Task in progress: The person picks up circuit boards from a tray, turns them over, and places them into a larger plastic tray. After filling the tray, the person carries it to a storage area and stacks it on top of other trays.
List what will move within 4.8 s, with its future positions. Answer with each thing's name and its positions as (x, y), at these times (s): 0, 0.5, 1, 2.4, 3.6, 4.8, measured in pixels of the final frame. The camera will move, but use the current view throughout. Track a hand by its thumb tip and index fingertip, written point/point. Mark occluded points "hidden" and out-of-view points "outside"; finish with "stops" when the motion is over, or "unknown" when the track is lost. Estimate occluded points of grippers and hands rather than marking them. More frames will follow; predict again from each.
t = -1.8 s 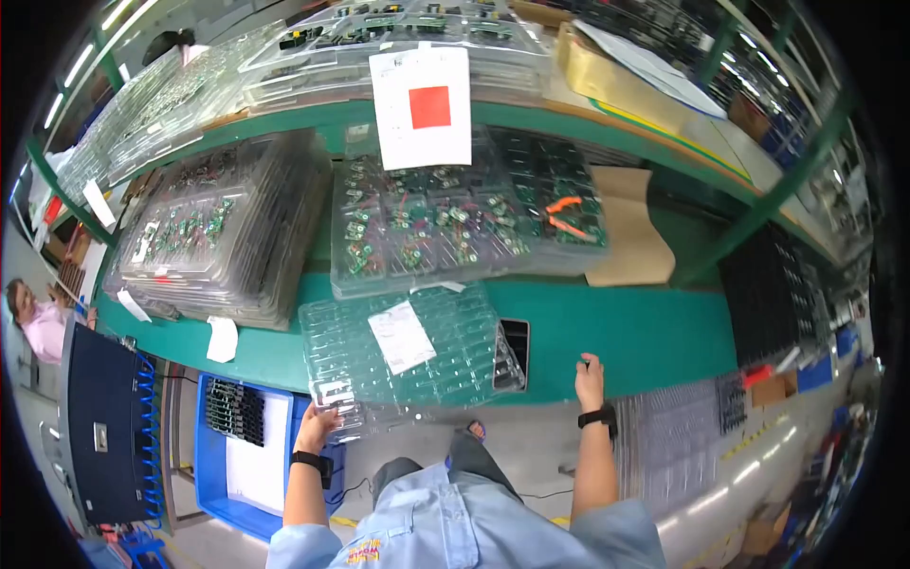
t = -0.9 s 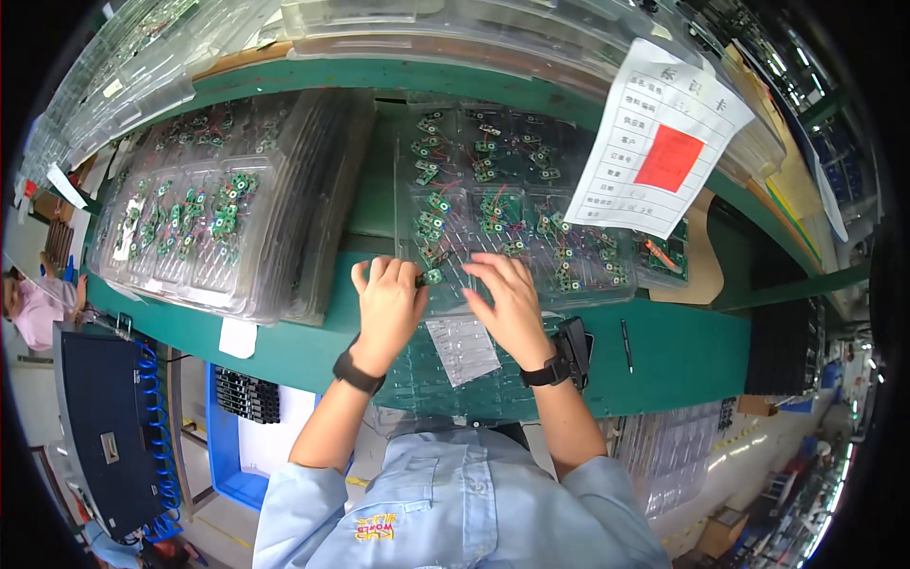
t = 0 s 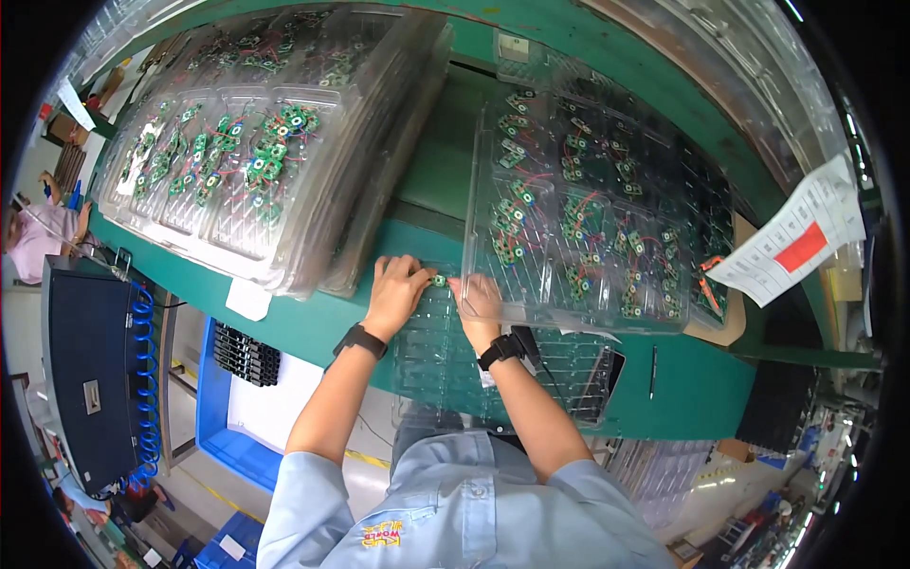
small green circuit board: hidden hidden (510, 252) (435, 328) (434, 290) (434, 290)
small green circuit board: hidden hidden hidden (437, 351) (451, 346) (434, 311)
left hand: (427, 285)/(434, 270) (437, 297)/(436, 275) (419, 294)/(422, 269) (422, 332)/(421, 324) (431, 361)/(430, 350) (423, 306)/(420, 300)
right hand: (453, 287)/(454, 285) (449, 357)/(444, 343) (518, 264)/(519, 244) (454, 335)/(453, 343) (441, 353)/(440, 347) (449, 311)/(458, 316)

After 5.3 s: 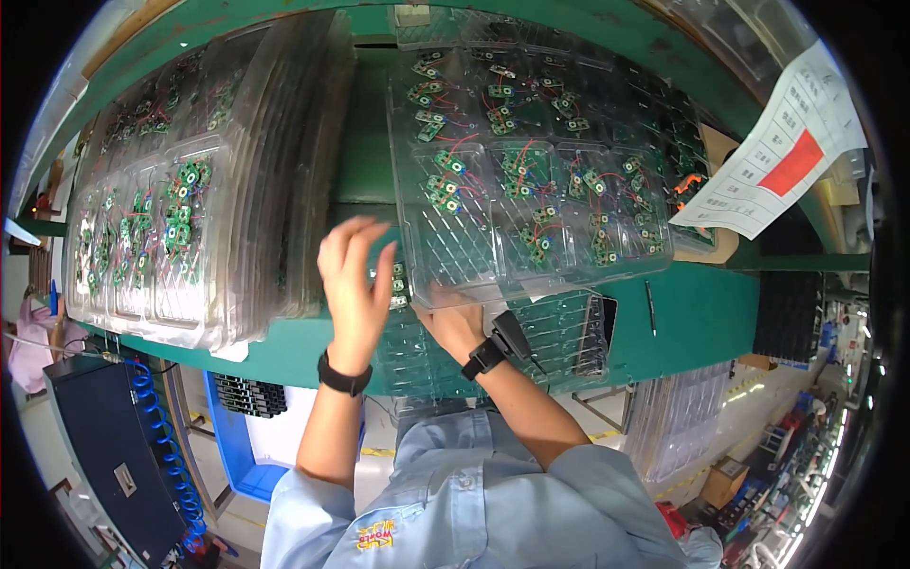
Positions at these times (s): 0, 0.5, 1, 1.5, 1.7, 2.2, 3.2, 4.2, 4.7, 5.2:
small green circuit board: (446, 202) (438, 200) (440, 396) (403, 340) (404, 315) (397, 322) stops
small green circuit board: (441, 186) (441, 186) (441, 186) (441, 186) (441, 186) (441, 186) (420, 391) (405, 320) (399, 336) (399, 336)
small green circuit board: (451, 162) (451, 162) (451, 162) (451, 162) (451, 162) (451, 162) (451, 162) (451, 162) (451, 162) (443, 301)
left hand: (395, 249)/(383, 230) (428, 212)/(429, 202) (419, 410)/(427, 398) (382, 360)/(389, 348) (386, 335)/(394, 320) (399, 255)/(399, 230) (393, 403)/(407, 388) (389, 349)/(398, 326) (390, 351)/(389, 327) (376, 349)/(372, 325)
right hand: (419, 303)/(431, 301) (436, 355)/(442, 351) (441, 404)/(435, 382) (419, 339)/(419, 344) (422, 312)/(423, 316) (436, 352)/(437, 342) (432, 396)/(432, 396) (419, 346)/(406, 338) (465, 319)/(454, 303) (455, 213)/(453, 209)

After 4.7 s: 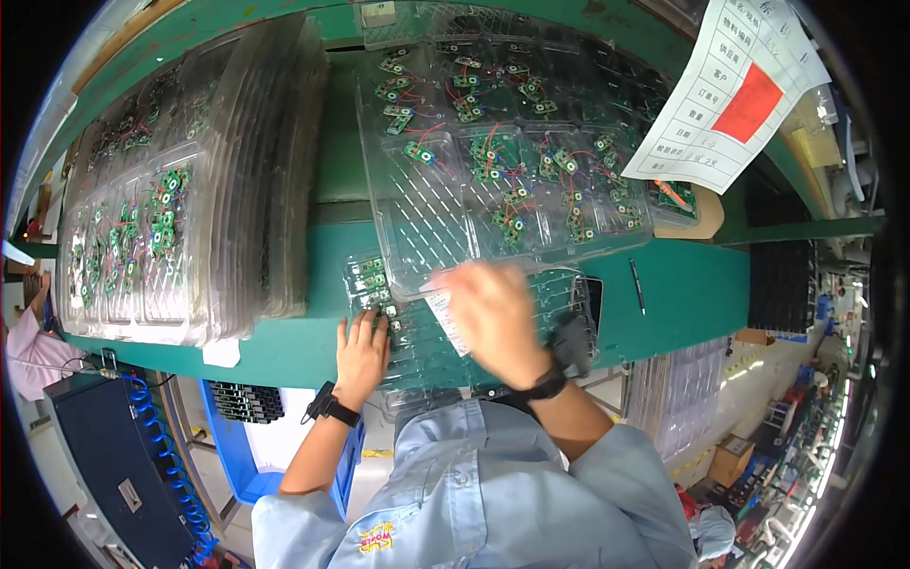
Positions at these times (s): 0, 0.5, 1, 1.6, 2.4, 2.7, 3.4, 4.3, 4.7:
small green circuit board: (419, 152) (423, 286) (430, 422) (405, 362) (398, 341) stops
small green circuit board: hidden hidden hidden (519, 235) (522, 225) (509, 210) (462, 416) (401, 352) (402, 356)
left hand: (385, 341)/(383, 318) (369, 336)/(363, 311) (423, 423)/(425, 412) (397, 366)/(396, 360) (387, 347)/(387, 340) (384, 347)/(384, 335) (438, 429)/(450, 419) (386, 355)/(380, 358) (374, 353)/(371, 351)
right hand: (454, 301)/(442, 285) (440, 198)/(437, 194) (443, 423)/(446, 411) (419, 361)/(424, 363) (543, 224)/(532, 210) (536, 218)/(530, 207) (464, 424)/(460, 409) (417, 349)/(438, 352) (522, 221)/(529, 211)

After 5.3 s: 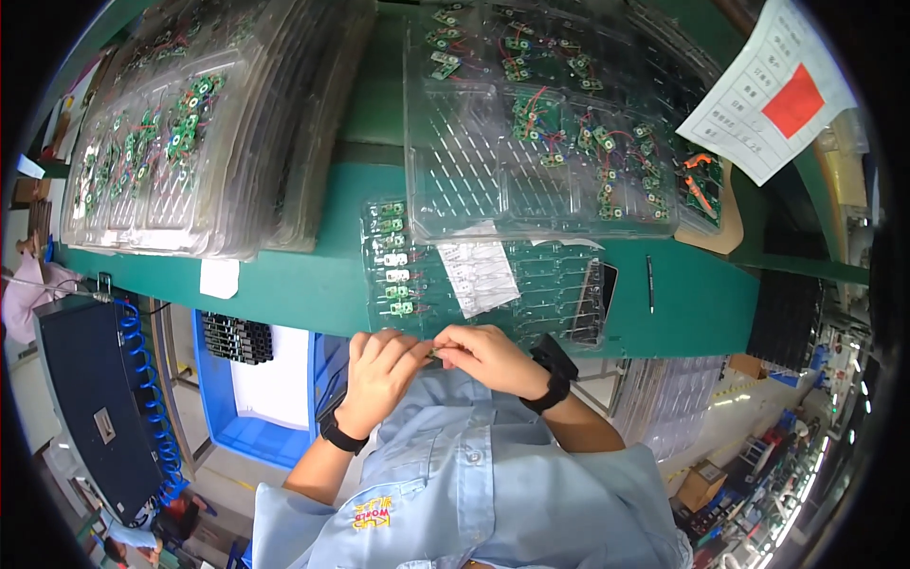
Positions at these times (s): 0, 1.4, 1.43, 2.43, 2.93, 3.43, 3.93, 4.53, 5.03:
small green circuit board: (431, 356) (402, 325) stops
small green circuit board: hidden (445, 354) (444, 358) (399, 339) stops
small green circuit board: hidden hidden hidden (519, 132) (539, 125) (496, 242) (443, 373) (416, 353) (408, 351)
left hand: (425, 361)/(431, 341) (426, 371)/(441, 352) (423, 375)/(437, 356) (394, 357)/(397, 346) (384, 337)/(393, 317) (437, 347)/(444, 320) (429, 373)/(425, 365) (405, 365)/(405, 349) (405, 373)/(404, 359)
right hand: (444, 351)/(445, 344) (445, 371)/(451, 361) (442, 373)/(447, 364) (504, 227)/(510, 215) (541, 147)/(542, 141) (465, 346)/(462, 334) (461, 367)/(461, 365) (438, 350)/(449, 353) (427, 351)/(444, 346)

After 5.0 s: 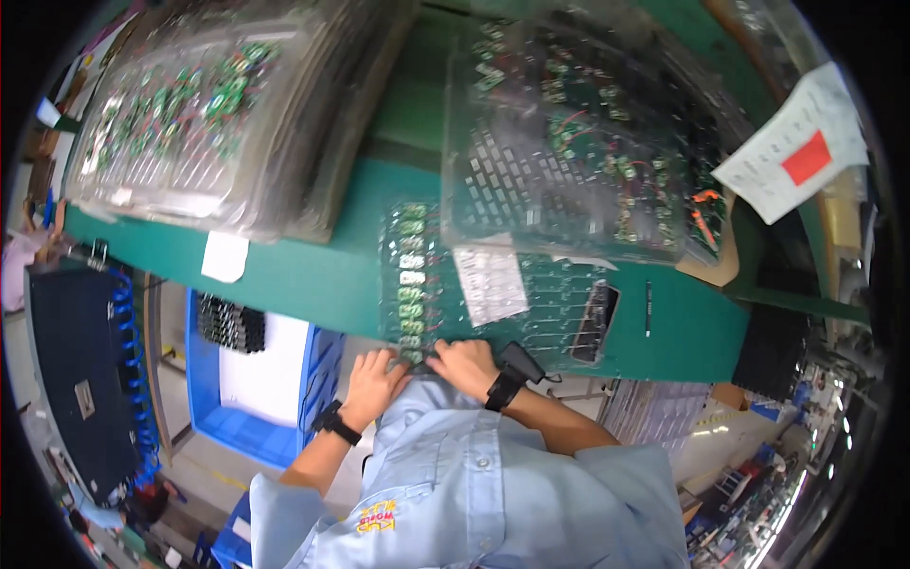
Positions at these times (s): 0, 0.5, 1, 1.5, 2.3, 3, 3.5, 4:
small green circuit board: hidden hidden hidden hidden (522, 203) (451, 372) (453, 357) (453, 357)
left hand: (407, 377)/(407, 363) (392, 256)/(394, 244) (367, 206)/(379, 194) (362, 228)/(364, 213) (395, 338)/(392, 324) (445, 386)/(436, 375) (419, 362)/(420, 351) (367, 352)/(377, 345)
right hand: (431, 357)/(447, 354) (472, 325)/(484, 302) (415, 374)/(422, 319) (413, 376)/(428, 319) (537, 220)/(536, 211) (470, 376)/(478, 376) (476, 346)/(496, 346) (551, 136)/(549, 131)

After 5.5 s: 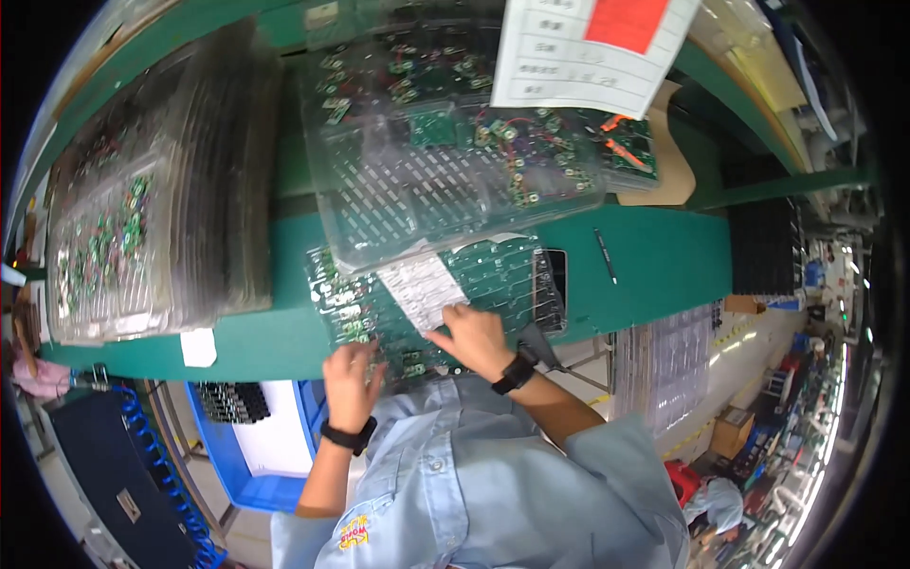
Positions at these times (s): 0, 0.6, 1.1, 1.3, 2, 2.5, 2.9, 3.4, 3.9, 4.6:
small green circuit board: hidden hidden (424, 320) (411, 336) (408, 309) (399, 312) stops
small green circuit board: hidden hidden (432, 338) (417, 349) (394, 355) (412, 352) (408, 325) (401, 327) stops
small green circuit board: hidden hidden (515, 168) (515, 168) (515, 168) (515, 168) (515, 168) (524, 173) (500, 190) (425, 371)
left hand: (378, 369)/(374, 348) (341, 364)/(341, 348) (421, 337)/(416, 320) (407, 347)/(403, 340) (382, 356)/(382, 351) (399, 356)/(402, 353) (384, 336)/(383, 340) (347, 354)/(349, 351) (387, 355)/(384, 339) (410, 381)/(409, 374)
right hand: (438, 326)/(457, 321) (526, 124)/(531, 109) (443, 335)/(436, 329) (438, 346)/(436, 347) (423, 309)/(429, 295) (423, 357)/(429, 350) (416, 324)/(426, 324) (515, 194)/(516, 187) (508, 211)/(504, 191) (440, 374)/(442, 370)

